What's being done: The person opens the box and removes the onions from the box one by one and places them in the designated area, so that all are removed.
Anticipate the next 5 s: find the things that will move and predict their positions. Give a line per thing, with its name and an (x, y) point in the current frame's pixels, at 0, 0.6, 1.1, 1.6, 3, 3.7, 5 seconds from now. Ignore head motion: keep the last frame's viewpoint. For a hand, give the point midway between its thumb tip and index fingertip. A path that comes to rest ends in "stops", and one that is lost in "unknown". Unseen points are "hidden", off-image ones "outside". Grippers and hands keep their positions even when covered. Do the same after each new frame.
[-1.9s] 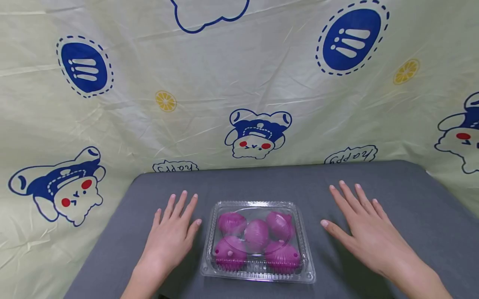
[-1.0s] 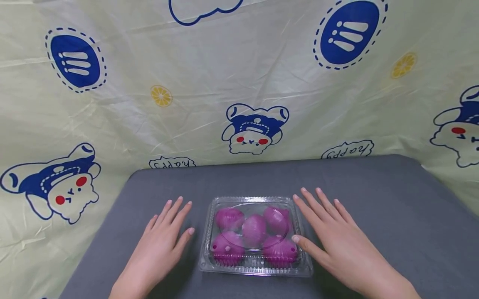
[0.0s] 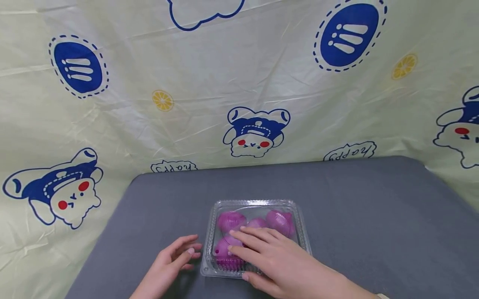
left hand: (206, 240) (215, 254) (217, 257) stops
right hand: (243, 260) (224, 271) (221, 275) (219, 273) (216, 270) (218, 270) (215, 265)

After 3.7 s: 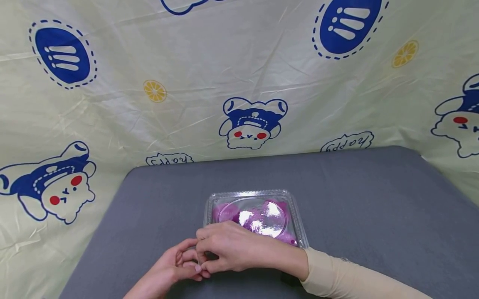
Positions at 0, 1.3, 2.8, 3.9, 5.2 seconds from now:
right hand: (215, 263) (212, 259) (212, 262) (209, 262) (206, 246)

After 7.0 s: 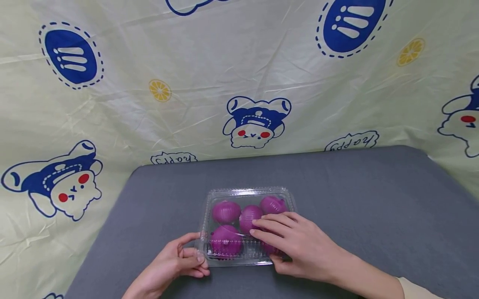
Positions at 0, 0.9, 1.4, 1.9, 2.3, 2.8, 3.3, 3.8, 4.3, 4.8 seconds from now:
clear plastic clamshell box: (252, 226) (252, 225) (251, 224) (251, 223) (251, 223) (250, 221) (249, 218) (248, 212) stops
right hand: (268, 242) (279, 240) (283, 239) (288, 235) (298, 229) (302, 201) (302, 178) (292, 152) (291, 146) (287, 157)

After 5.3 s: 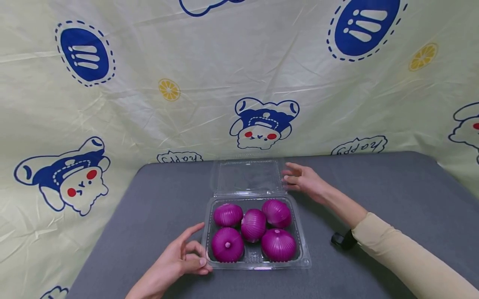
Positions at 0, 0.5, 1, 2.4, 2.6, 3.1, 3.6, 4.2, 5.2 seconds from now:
purple onion: (277, 213) (277, 213) (277, 213) (277, 213) (277, 213) (277, 213) (276, 213) (277, 212) (279, 204)
left hand: (216, 239) (215, 239) (216, 238) (216, 240) (218, 240) (225, 244) stops
right hand: (292, 171) (293, 173) (299, 176) (283, 211) (283, 211) (283, 212) (284, 213) (282, 214) (286, 204)

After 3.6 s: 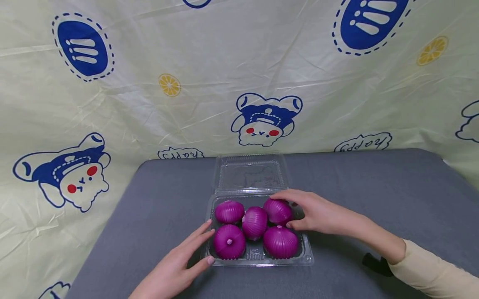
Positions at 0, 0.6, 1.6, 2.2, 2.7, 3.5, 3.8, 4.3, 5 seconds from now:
purple onion: (278, 211) (278, 210) (281, 203) (298, 203) (323, 202) (353, 202) (351, 205) (347, 203) (352, 209)
right hand: (285, 211) (284, 213) (288, 203) (306, 202) (329, 201) (354, 202) (349, 205) (344, 200) (333, 198)

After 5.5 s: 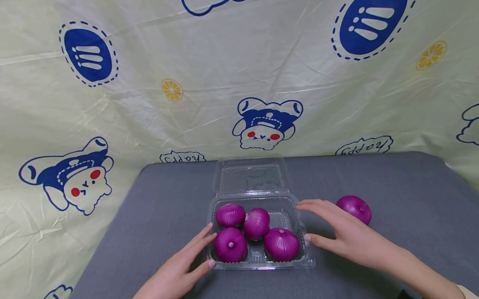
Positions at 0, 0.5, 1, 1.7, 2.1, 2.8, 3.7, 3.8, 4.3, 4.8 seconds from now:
large purple onion: (281, 245) (281, 245) (280, 246) (281, 245) (287, 237) (310, 238) (356, 231) (362, 229) (390, 219) (398, 214)
right hand: (306, 221) (289, 238) (281, 241) (282, 242) (290, 233) (312, 231) (356, 227) (363, 225) (390, 216) (397, 213)

